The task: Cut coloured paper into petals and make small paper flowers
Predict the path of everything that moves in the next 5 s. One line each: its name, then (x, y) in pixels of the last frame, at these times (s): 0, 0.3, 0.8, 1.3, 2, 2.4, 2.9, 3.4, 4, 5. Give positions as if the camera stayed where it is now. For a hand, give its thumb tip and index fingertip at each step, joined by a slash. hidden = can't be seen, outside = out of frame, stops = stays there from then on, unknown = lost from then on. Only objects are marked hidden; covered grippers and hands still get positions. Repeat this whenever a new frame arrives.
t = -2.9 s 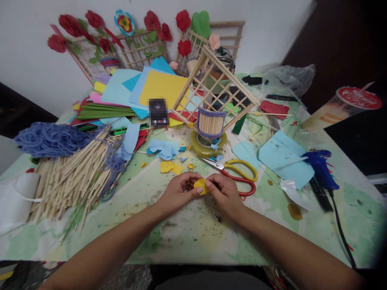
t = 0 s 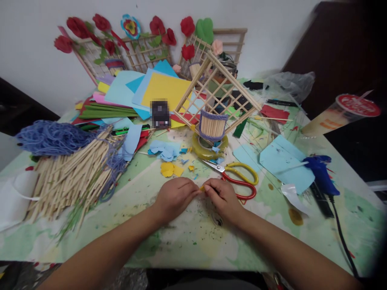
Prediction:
yellow paper flower: (201, 188) (200, 187) (201, 189) (200, 188) (199, 189) (201, 187) (201, 188) (200, 187) (167, 169) (159, 159)
left hand: (199, 192)/(198, 193) (199, 184)/(197, 187) (200, 189)/(196, 192) (203, 192)/(200, 190) (202, 185)/(198, 187) (203, 186)/(201, 183) (199, 185)/(196, 177) (201, 191)/(200, 179) (166, 167)/(171, 159) (160, 158)/(161, 160)

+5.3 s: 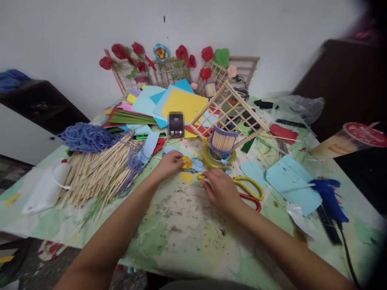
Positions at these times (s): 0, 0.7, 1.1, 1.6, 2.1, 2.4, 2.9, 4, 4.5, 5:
yellow paper flower: (187, 163) (182, 162) (190, 172) (193, 177) (198, 177) (197, 178) (199, 193) stops
light blue paper flower: (197, 165) (195, 165) (205, 173) (212, 174) (204, 182) (203, 182) (202, 181) (200, 185) (201, 186) (203, 184)
left hand: (185, 161)/(185, 161) (186, 163)/(185, 158) (194, 174)/(189, 165) (199, 181)/(194, 168) (197, 175)/(198, 175) (197, 173)/(198, 176) (197, 179)/(195, 175) (202, 180)/(199, 178) (202, 180)/(200, 180) (204, 184)/(201, 180)
right hand: (205, 181)/(201, 178) (204, 165)/(202, 166) (213, 174)/(210, 174) (215, 172)/(214, 173) (207, 177)/(207, 179) (207, 178)/(206, 179) (209, 177)/(208, 179) (205, 181)/(208, 185) (204, 182)/(207, 186) (211, 175)/(210, 181)

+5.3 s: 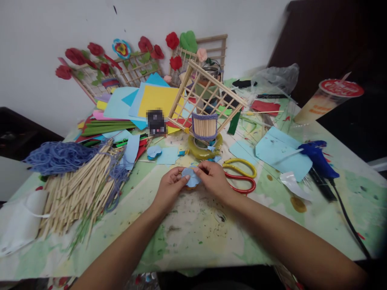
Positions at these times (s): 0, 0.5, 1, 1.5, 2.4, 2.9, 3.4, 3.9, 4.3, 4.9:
light blue paper flower: (191, 177) (190, 174) (190, 174) (190, 174) (188, 174) (191, 178) (189, 176) (185, 176) (185, 178) (170, 170)
yellow paper flower: hidden hidden hidden hidden hidden (191, 165) (191, 172) (191, 180) (192, 180) (196, 169)
left hand: (191, 176)/(190, 173) (190, 173)/(188, 173) (188, 171)/(190, 175) (189, 172)/(190, 177) (190, 176)/(186, 173) (193, 180)/(189, 173) (191, 179)/(189, 173) (192, 178)/(189, 174) (190, 177)/(189, 175) (169, 167)/(171, 170)
right hand: (195, 169)/(198, 175) (196, 167)/(199, 175) (196, 167)/(199, 176) (196, 167)/(196, 175) (193, 170)/(195, 175) (197, 168)/(196, 169) (195, 170)/(194, 174) (194, 171)/(198, 176) (193, 172)/(198, 176) (201, 162)/(201, 163)

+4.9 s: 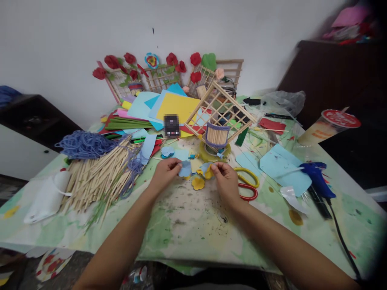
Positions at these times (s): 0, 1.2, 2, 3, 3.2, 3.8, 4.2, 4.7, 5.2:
light blue paper flower: (184, 168) (163, 144) hidden hidden hidden (160, 160) stops
yellow paper flower: (207, 171) (219, 163) (210, 171) (188, 159) stops
small light blue paper rectangle: (181, 154) (181, 154) (181, 154) (176, 151) (167, 143) (210, 208) (209, 205) stops
left hand: (183, 166)/(183, 169) (160, 140)/(160, 140) (172, 154)/(169, 148) (173, 155)/(174, 156) (165, 151)/(168, 149) (195, 216)/(203, 214) (204, 218)/(205, 218) (210, 222)/(207, 224) (203, 206)/(199, 211)
right hand: (212, 166)/(211, 166) (224, 156)/(221, 159) (214, 163)/(213, 165) (196, 161)/(194, 154) (207, 171)/(204, 160) (223, 213)/(222, 215) (218, 215)/(218, 219) (219, 217)/(217, 219) (216, 201)/(218, 206)

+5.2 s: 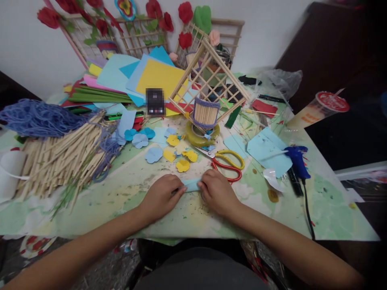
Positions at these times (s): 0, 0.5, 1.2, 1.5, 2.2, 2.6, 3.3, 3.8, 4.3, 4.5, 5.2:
small light blue paper rectangle: (192, 185) (190, 184) (190, 185) (191, 186) (190, 168) (195, 172) (231, 143) (195, 167) (190, 176) stops
left hand: (186, 189)/(183, 193) (186, 184)/(179, 190) (185, 184)/(184, 182) (185, 184)/(182, 187) (198, 170)/(195, 179) (201, 179)/(197, 186) (196, 170)/(188, 179) (194, 168)/(192, 168) (187, 172)/(190, 164) (186, 192)/(194, 186) (184, 194)/(191, 188)
right hand: (200, 183)/(202, 188) (200, 181)/(201, 182) (200, 181)/(200, 182) (201, 179)/(201, 185) (196, 166)/(200, 173) (220, 151)/(222, 167) (240, 143)/(242, 159) (199, 167)/(202, 172) (198, 182)/(196, 188) (196, 188)/(198, 192) (193, 172)/(197, 176)

